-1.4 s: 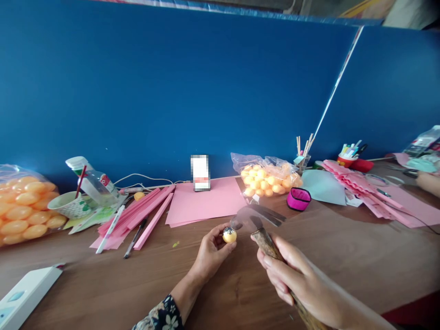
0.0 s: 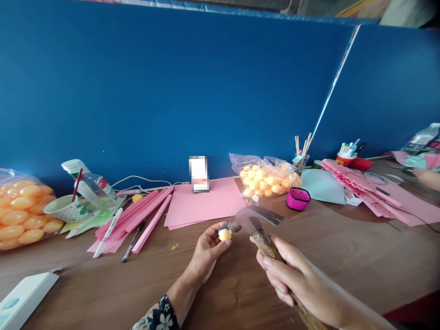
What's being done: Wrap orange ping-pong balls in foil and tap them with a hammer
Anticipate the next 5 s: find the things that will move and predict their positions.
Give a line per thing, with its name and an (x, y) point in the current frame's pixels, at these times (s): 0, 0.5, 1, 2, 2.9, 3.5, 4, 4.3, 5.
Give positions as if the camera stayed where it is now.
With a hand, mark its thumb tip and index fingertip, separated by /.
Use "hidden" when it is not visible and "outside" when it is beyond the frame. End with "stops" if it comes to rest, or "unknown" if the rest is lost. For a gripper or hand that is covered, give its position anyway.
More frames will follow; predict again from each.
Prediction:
claw hammer with wooden handle: (272, 255) (271, 253) (268, 255) (267, 256) (284, 255) (327, 245) (346, 242) (343, 241) (345, 239)
left hand: (230, 241)/(227, 223) (232, 243)/(229, 225) (229, 241)/(229, 225) (224, 234)/(231, 227) (219, 230)/(228, 229) stops
right hand: (262, 251)/(259, 259) (260, 250)/(259, 258) (259, 251)/(256, 254) (259, 253)/(258, 260) (278, 250)/(270, 257) (318, 249)/(308, 234) (325, 238)/(312, 231) (324, 237)/(313, 230) (258, 207)/(256, 211)

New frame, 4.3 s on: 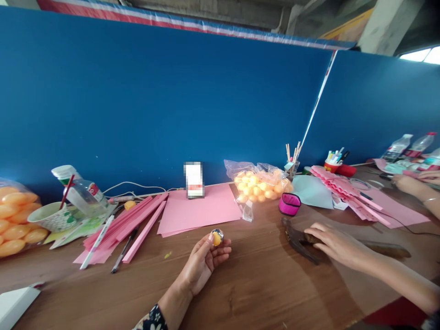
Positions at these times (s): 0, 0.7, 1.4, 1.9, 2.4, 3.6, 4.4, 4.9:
right hand: (314, 241)/(304, 234) (251, 212)/(250, 217) (284, 231)/(279, 233) (281, 227)/(279, 230) unknown

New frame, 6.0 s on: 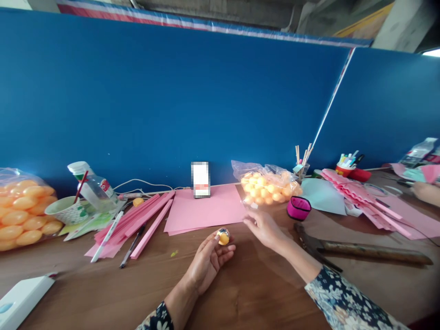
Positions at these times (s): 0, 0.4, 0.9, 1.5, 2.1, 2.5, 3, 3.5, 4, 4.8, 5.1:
left hand: (220, 235)/(225, 231) (219, 235)/(220, 226) (218, 234)/(217, 220) (221, 236)/(220, 223) stops
right hand: (247, 220)/(243, 222) (231, 228)/(231, 229) (232, 233)/(233, 234) (232, 232)/(232, 235) (232, 233)/(231, 236) (231, 233)/(230, 238) stops

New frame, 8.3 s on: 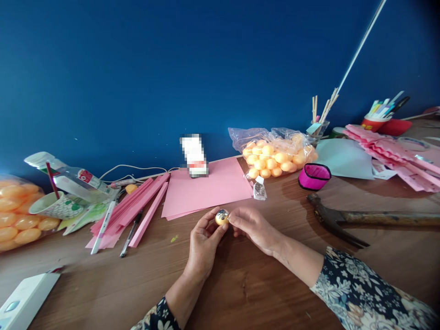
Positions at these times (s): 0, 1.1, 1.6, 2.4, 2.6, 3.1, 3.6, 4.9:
claw hammer with wooden handle: (369, 218) (369, 218) (369, 218) (369, 218) (369, 218) (369, 218) (369, 218) (384, 220)
left hand: (226, 225)/(218, 209) (226, 225)/(219, 208) (226, 225)/(219, 208) (227, 226)/(220, 210) (227, 224)/(222, 209) (223, 222)/(219, 208) (218, 219)/(222, 209) (223, 224)/(221, 210)
right hand: (231, 217)/(231, 225) (230, 217)/(232, 224) (231, 218)/(231, 224) (228, 218)/(232, 219) (229, 216)/(232, 216) (228, 220)/(232, 219) (227, 220)/(233, 218) (377, 222)/(352, 209)

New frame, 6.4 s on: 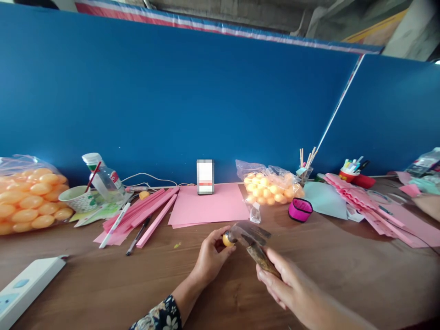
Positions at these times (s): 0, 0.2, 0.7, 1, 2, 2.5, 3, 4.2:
claw hammer with wooden handle: (266, 264) (269, 259) (263, 260) (261, 262) (263, 259) (269, 261) (286, 254) (341, 250)
right hand: (263, 269)/(258, 265) (263, 263)/(258, 266) (260, 262)/(256, 264) (258, 266)/(253, 263) (260, 260)/(254, 258) (262, 264)/(255, 260) (288, 259)/(279, 245) (326, 248)/(316, 241)

